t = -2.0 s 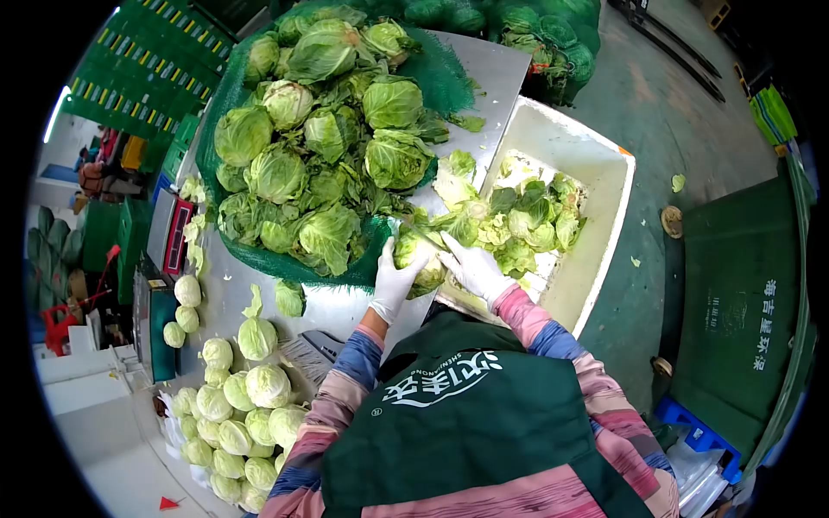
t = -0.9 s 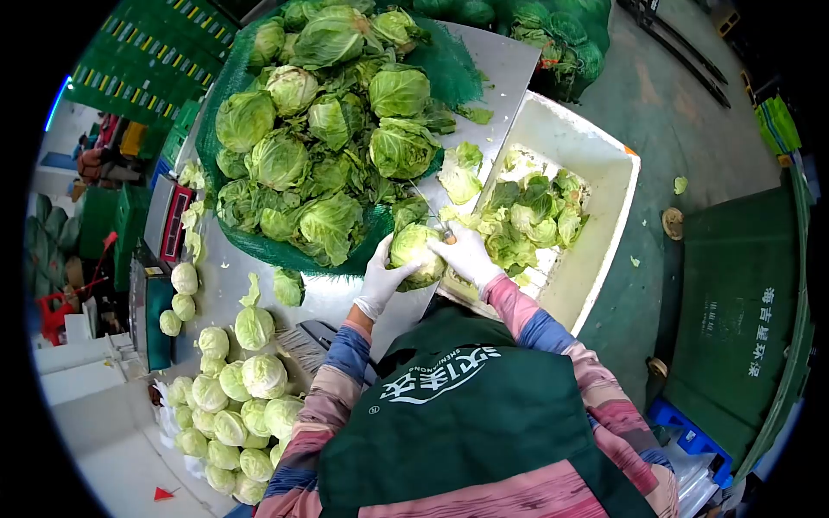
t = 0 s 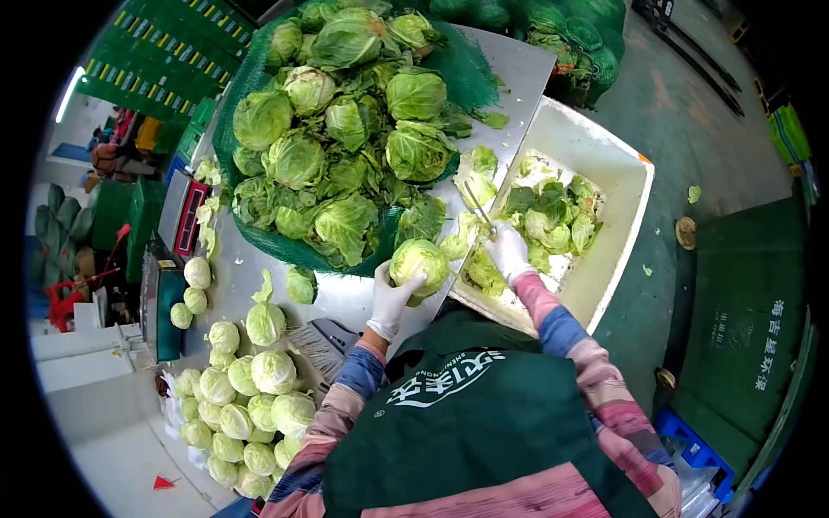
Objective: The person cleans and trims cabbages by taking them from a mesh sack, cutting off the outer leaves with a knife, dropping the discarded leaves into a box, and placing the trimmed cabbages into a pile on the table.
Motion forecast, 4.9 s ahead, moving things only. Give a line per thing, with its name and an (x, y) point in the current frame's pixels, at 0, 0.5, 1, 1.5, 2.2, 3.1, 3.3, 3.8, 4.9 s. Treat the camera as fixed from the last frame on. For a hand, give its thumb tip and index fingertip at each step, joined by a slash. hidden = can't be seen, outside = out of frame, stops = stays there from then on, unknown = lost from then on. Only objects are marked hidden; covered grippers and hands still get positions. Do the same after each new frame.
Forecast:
curved knife with wooden handle: (478, 210) (451, 225) (461, 239) (493, 227) hidden (460, 231) (496, 203) (445, 232) (470, 220)
cabbage: (420, 267) (422, 272) (439, 257) (440, 262) (444, 258) (442, 252) (441, 257) (447, 242) (442, 262)
left hand: (423, 277)/(397, 260) (427, 290)/(401, 254) (440, 268)/(407, 246) (440, 277)/(416, 248) (445, 275)/(425, 245) (453, 271)/(424, 239) (446, 284)/(420, 247) (464, 258)/(430, 223) (442, 284)/(411, 254)
right hand: (476, 240)/(483, 221) (455, 244)/(464, 237) (455, 252)/(464, 236) (487, 234)/(488, 221) (462, 232)/(460, 214) (458, 243)/(460, 220) (507, 220)/(509, 212) (465, 243)/(459, 217) (461, 244)/(482, 216)

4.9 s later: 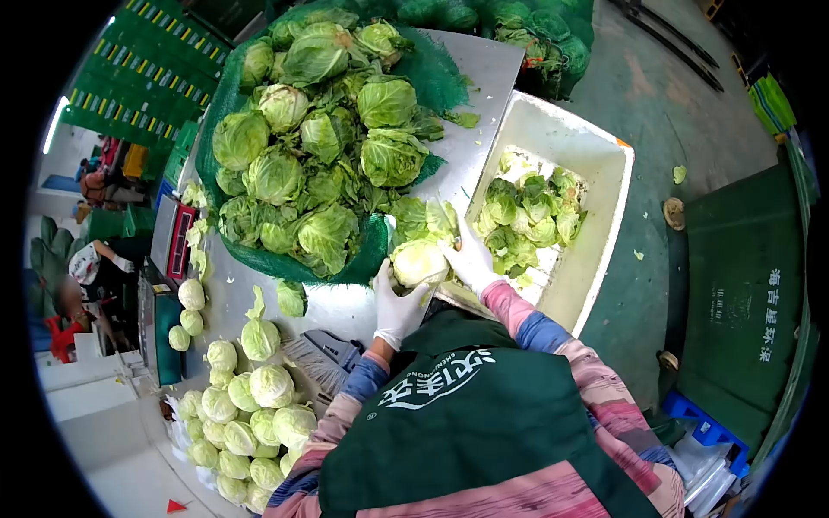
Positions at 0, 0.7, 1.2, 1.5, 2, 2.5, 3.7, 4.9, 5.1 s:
curved knife with wooden handle: (447, 220) (447, 202) (419, 212) (419, 212) (468, 184) (401, 239) (436, 268) hidden hidden
cabbage: (420, 263) (402, 257) (384, 273) (396, 276) (380, 263) (378, 252) (229, 311) stops
cabbage: (328, 236) (328, 236) (328, 236) (328, 236) (328, 236) (328, 236) (329, 229) (415, 221) (413, 235)
left hand: (424, 285)/(392, 259) (368, 252)/(393, 235) (363, 258)/(402, 244) (359, 254)/(393, 241) (347, 256)/(386, 242) (348, 255)/(385, 233) (352, 234)/(315, 219) (440, 246)/(399, 198) (436, 274)/(390, 217)
right hand: (440, 244)/(459, 215) (439, 232)/(446, 209) (416, 251)/(410, 233) (413, 255)/(416, 225) (459, 249)/(464, 250) (400, 260)/(405, 236) (426, 272)/(428, 270) (426, 204)/(424, 178) (443, 215)/(443, 193)

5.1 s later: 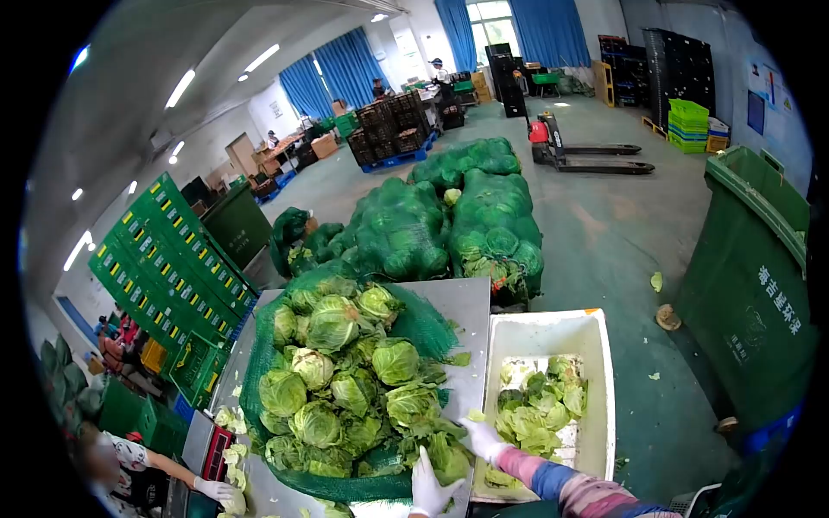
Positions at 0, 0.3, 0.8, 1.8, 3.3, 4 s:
curved knife with wooden handle: hidden (511, 412) (459, 469) (456, 465) (443, 462) hidden
cabbage: (440, 458) (430, 468) (438, 469) (447, 471) (446, 476) (451, 467)
left hand: (466, 482)/(419, 450) (454, 487)/(410, 466) (451, 485)/(414, 462) (468, 482)/(422, 461) (450, 474)/(426, 467) (455, 471)/(426, 459)
right hand: (461, 439)/(456, 422) (507, 439)/(521, 412) (471, 480)/(477, 473) (478, 478)/(487, 470) (455, 473)/(452, 451) (466, 453)/(467, 445)

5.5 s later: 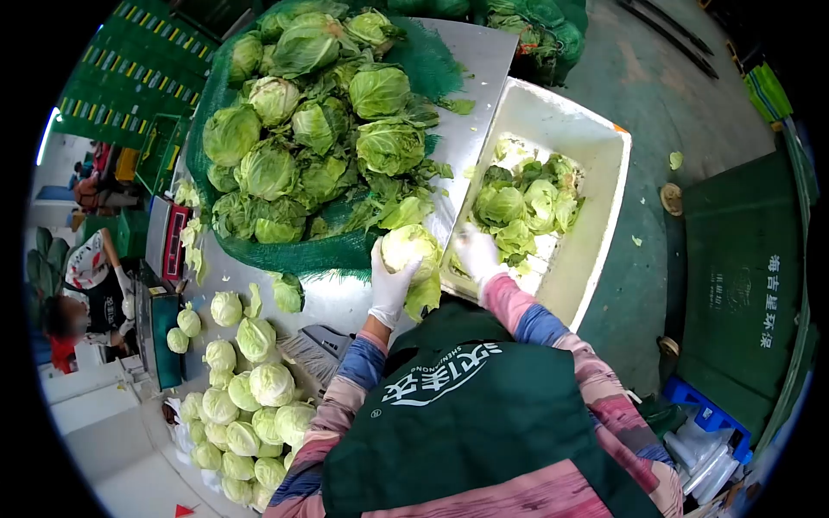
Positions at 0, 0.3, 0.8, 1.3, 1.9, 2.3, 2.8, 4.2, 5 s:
curved knife with wooden handle: hidden (417, 236) (418, 238) (419, 240) (417, 229) (415, 221) (471, 199) (496, 195) (419, 180)
cabbage: (411, 251) (416, 251) (426, 256) (422, 247) (423, 259) (408, 259) (403, 265) (406, 204) (401, 233)
left hand: (418, 259)/(384, 239) (430, 269)/(393, 234) (436, 281)/(396, 238) (436, 266)/(400, 227) (430, 284)/(399, 242) (419, 286)/(389, 247) (399, 281)/(379, 257) (414, 202)/(388, 178) (366, 219)/(405, 210)
right hand: (452, 235)/(461, 231) (433, 250)/(434, 221) (444, 222)/(442, 209) (432, 259)/(442, 225) (502, 205)/(505, 201) (415, 250)/(430, 230) (468, 227)/(482, 222) (484, 217)/(495, 204) (425, 233)/(428, 200)

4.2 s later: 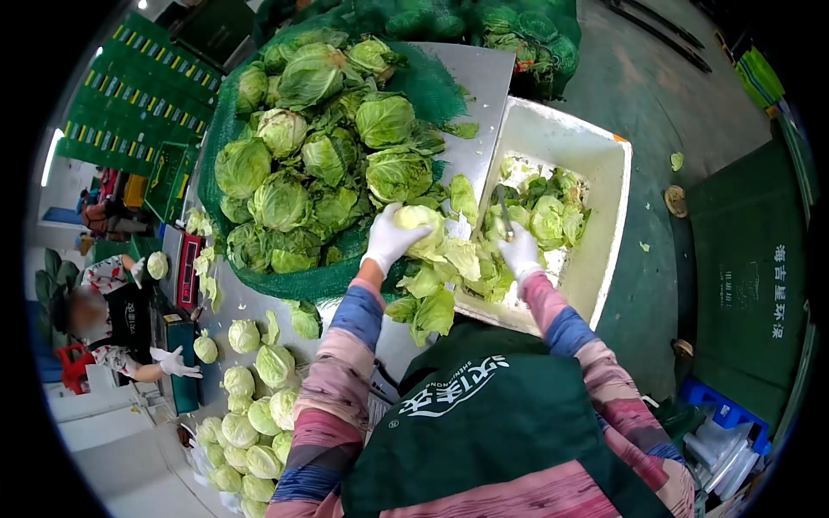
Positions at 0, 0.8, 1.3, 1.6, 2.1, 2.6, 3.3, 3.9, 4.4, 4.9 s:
curved knife with wooden handle: (504, 216) (431, 211) (460, 218) (447, 210) (407, 278) (430, 261) (462, 237) (410, 269) (506, 181) (501, 195)
cabbage: (418, 231) (416, 261) (400, 246) (410, 255) (399, 260) (418, 286) (426, 251) (401, 261) (400, 273) (413, 279)
left hand: (426, 228)/(399, 206) (382, 249)/(419, 238) (361, 240)/(410, 224) (343, 245)/(397, 220) (357, 245)/(408, 232) (374, 258)/(422, 253) (345, 258)/(379, 237) (357, 252)/(407, 235) (359, 259)/(407, 243) (371, 263)/(404, 248)
right hand: (494, 239)/(503, 225) (439, 261)/(440, 229) (454, 235)/(453, 203) (434, 229)/(438, 236) (431, 292)/(418, 230) (482, 194)/(467, 215) (461, 246)/(446, 254) (432, 285)/(422, 224) (496, 192)/(473, 216) (430, 238)/(434, 229)

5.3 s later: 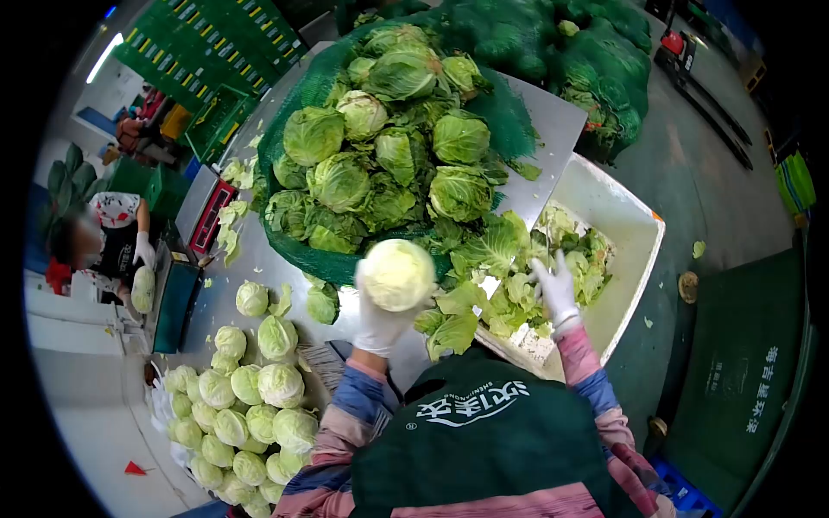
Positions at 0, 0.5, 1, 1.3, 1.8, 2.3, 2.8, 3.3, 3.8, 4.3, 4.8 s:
curved knife with wooden handle: (548, 246) (500, 288) (483, 284) (489, 266) (499, 233) (526, 231) (536, 251) (496, 280) (491, 282) hidden hidden
cabbage: (396, 275) (233, 341) (251, 343) stops
cabbage: (341, 181) (341, 181) (344, 183) (369, 207) (470, 269) (490, 269) (480, 272) (469, 276) (465, 280) (454, 293) (480, 271)
left hand: (357, 269)/(395, 252) (232, 317)/(210, 324) (331, 158)/(315, 178) (346, 202)/(331, 192) (477, 296)/(434, 253) (494, 298)/(480, 251) (495, 290)/(476, 243) (484, 294)/(452, 248) (479, 296)/(451, 251) (454, 292)/(434, 285) (475, 287)/(469, 267)
right hand: (535, 261)/(550, 248) (496, 297)/(493, 294) (479, 300)/(480, 302) (447, 272)/(452, 259) (489, 277)/(498, 266) (519, 266)/(524, 255) (522, 264)/(528, 260) (505, 298)/(510, 291) (491, 293)/(499, 292) (483, 312)/(483, 274) (510, 292)/(515, 252)

